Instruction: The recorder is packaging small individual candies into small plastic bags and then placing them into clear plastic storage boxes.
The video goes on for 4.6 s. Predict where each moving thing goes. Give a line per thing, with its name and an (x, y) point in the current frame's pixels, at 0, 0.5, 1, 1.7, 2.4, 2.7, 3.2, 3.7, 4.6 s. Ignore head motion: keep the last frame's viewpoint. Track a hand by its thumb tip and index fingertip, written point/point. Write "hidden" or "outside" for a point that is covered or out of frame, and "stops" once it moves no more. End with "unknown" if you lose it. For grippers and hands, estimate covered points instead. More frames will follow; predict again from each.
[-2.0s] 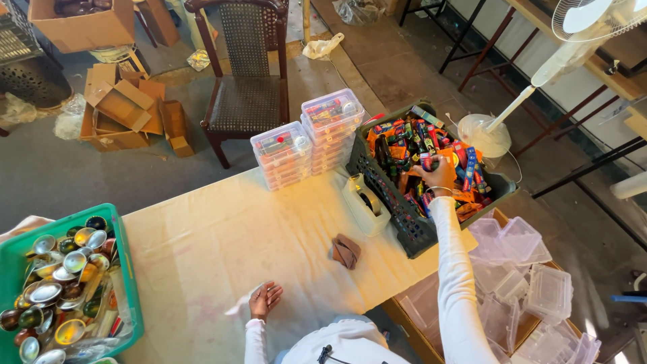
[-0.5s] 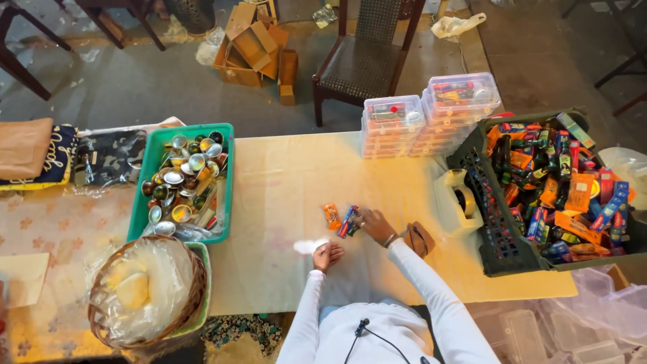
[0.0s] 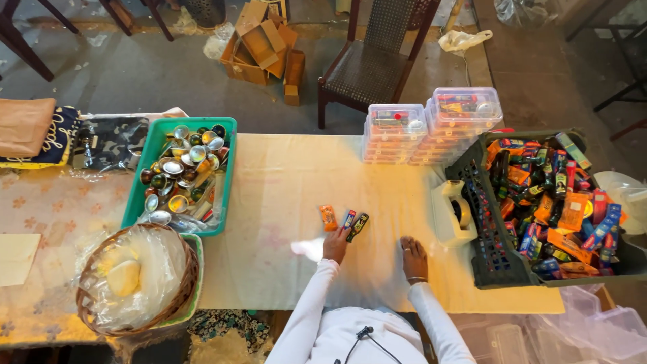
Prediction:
small blue and red box: (348, 220) (341, 206) (341, 226) (347, 228) (345, 221) (324, 218) (336, 222) (350, 227) (355, 229)
brown cloth: (409, 246) (342, 216) (346, 208) (368, 210) (357, 214) (342, 229) (345, 213) (370, 213) (371, 214)
left hand: (348, 239)/(348, 227) (335, 226)/(334, 221) (346, 235)/(342, 224) (350, 234)/(346, 223) (337, 225)/(333, 218) (333, 222)/(332, 217) (350, 237)/(343, 218) (339, 227)/(344, 232) (356, 240)/(352, 226)
right hand: (403, 251)/(404, 237) (344, 219)/(346, 203) (347, 195)/(349, 191) (359, 201)/(357, 205) (354, 205)/(350, 212) (339, 222)/(339, 226) (340, 214)/(341, 209) (368, 199)/(363, 208) (367, 203)/(362, 207)

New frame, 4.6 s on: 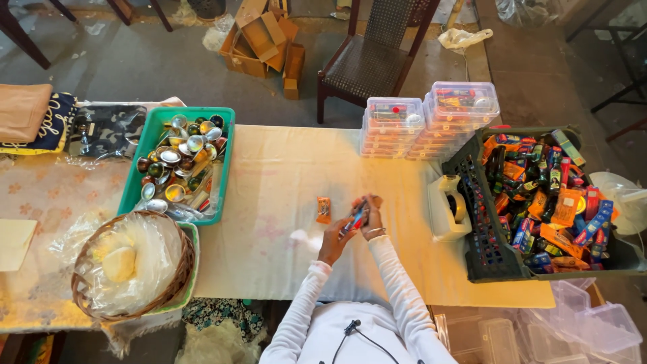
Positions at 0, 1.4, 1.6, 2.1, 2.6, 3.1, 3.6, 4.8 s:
small blue and red box: (354, 219) (351, 220) (353, 216) (353, 211) (353, 225) (328, 213) (328, 218) (352, 204)
brown cloth: (370, 205) (373, 205) (365, 206) (353, 216) (367, 208) (337, 224) (344, 223) (347, 211)
left hand: (354, 230)/(351, 216) (341, 222)/(345, 231) (357, 228)/(348, 228) (348, 227)/(355, 233) (348, 229)/(355, 241) (323, 213)/(318, 204) (317, 210)/(317, 206) (340, 220)/(345, 226)
right hand: (365, 194)/(361, 198) (367, 194)/(363, 201) (361, 198)/(356, 201) (352, 204)/(351, 204) (363, 199)/(360, 206) (333, 233)/(338, 229) (334, 230)/(341, 217) (345, 205)/(345, 203)

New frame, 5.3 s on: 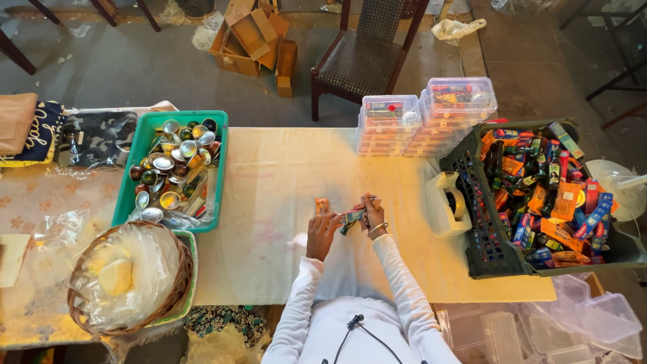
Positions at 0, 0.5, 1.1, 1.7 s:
left hand: (342, 225)/(339, 216) (345, 216)/(339, 213) (347, 222)/(342, 217) (342, 226)/(347, 236)
right hand: (368, 194)/(363, 198) (360, 195)/(357, 199) (354, 195)/(353, 198) (380, 194)/(368, 200)

